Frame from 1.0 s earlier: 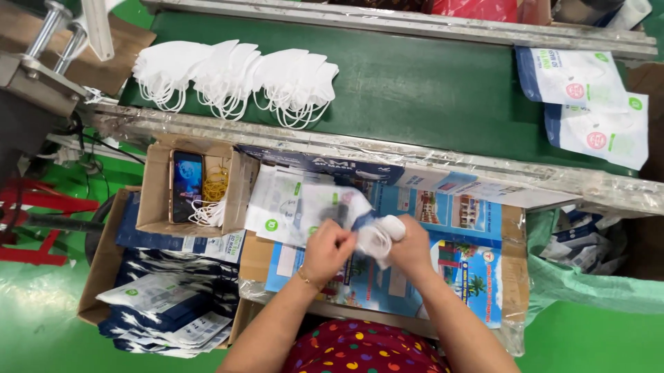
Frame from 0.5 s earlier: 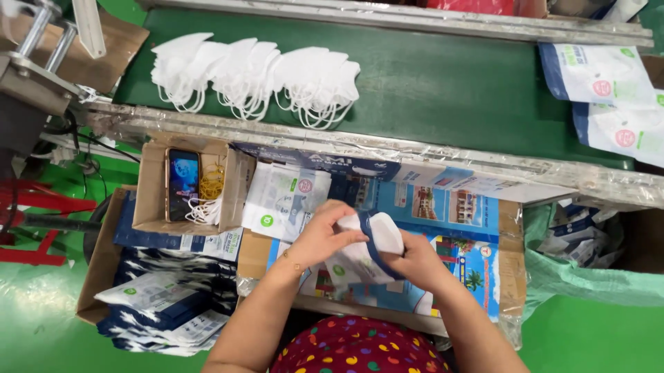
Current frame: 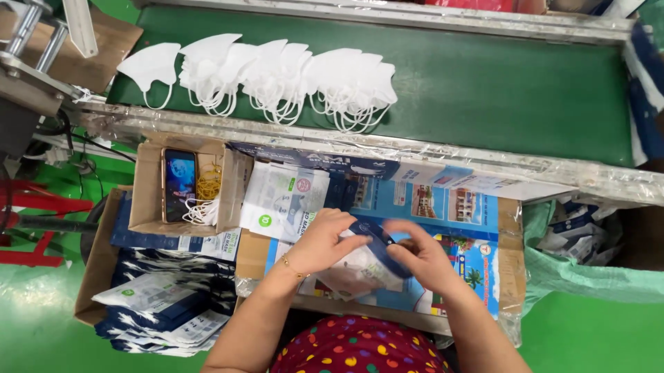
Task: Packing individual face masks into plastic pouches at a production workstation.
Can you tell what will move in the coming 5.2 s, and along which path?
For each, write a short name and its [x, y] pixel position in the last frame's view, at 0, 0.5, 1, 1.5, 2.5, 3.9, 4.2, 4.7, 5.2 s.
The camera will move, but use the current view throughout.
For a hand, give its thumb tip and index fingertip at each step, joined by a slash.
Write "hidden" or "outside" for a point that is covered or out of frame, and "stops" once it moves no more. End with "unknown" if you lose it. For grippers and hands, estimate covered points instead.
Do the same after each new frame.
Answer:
white and navy plastic pouch: [361, 264] [373, 253] [573, 87] stops
bundle of white face masks: [353, 82] [353, 82] [356, 78] [386, 177] [385, 241] [376, 232] [370, 222] [374, 229] hidden
white and navy plastic pouch: [292, 202] [292, 202] [292, 202] [292, 202] [292, 202] [315, 211] [315, 226] [335, 258] [345, 256]
left hand: [369, 246]/[365, 237] [367, 235]/[365, 233] [384, 112]/[362, 59] [369, 199]/[374, 182] [372, 254]/[391, 220] [357, 239]/[349, 234] [354, 228]/[346, 230] [353, 220]/[347, 205] [355, 222]/[353, 222]
right hand: [388, 255]/[383, 240] [392, 250]/[396, 249] [437, 219]/[429, 204] [451, 207]/[423, 181] [372, 253]/[378, 223] [376, 222]/[384, 214] [375, 238]/[371, 219] [373, 250]/[370, 226] [366, 264]/[365, 252]

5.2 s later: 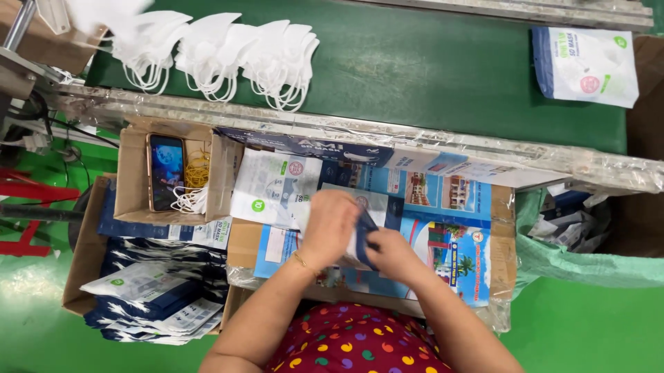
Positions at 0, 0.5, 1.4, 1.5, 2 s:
white and navy plastic pouch: [348, 238] [355, 260] hidden hidden hidden
white and navy plastic pouch: [363, 209] [363, 209] [296, 189] [306, 191] [320, 191]
left hand: [354, 211]/[351, 210] [362, 234]/[359, 230] [275, 188]/[257, 176] [282, 186]/[260, 162] [352, 71]/[343, 39]
right hand: [364, 252]/[363, 241] [375, 245]/[372, 241] [417, 213]/[421, 208] stops

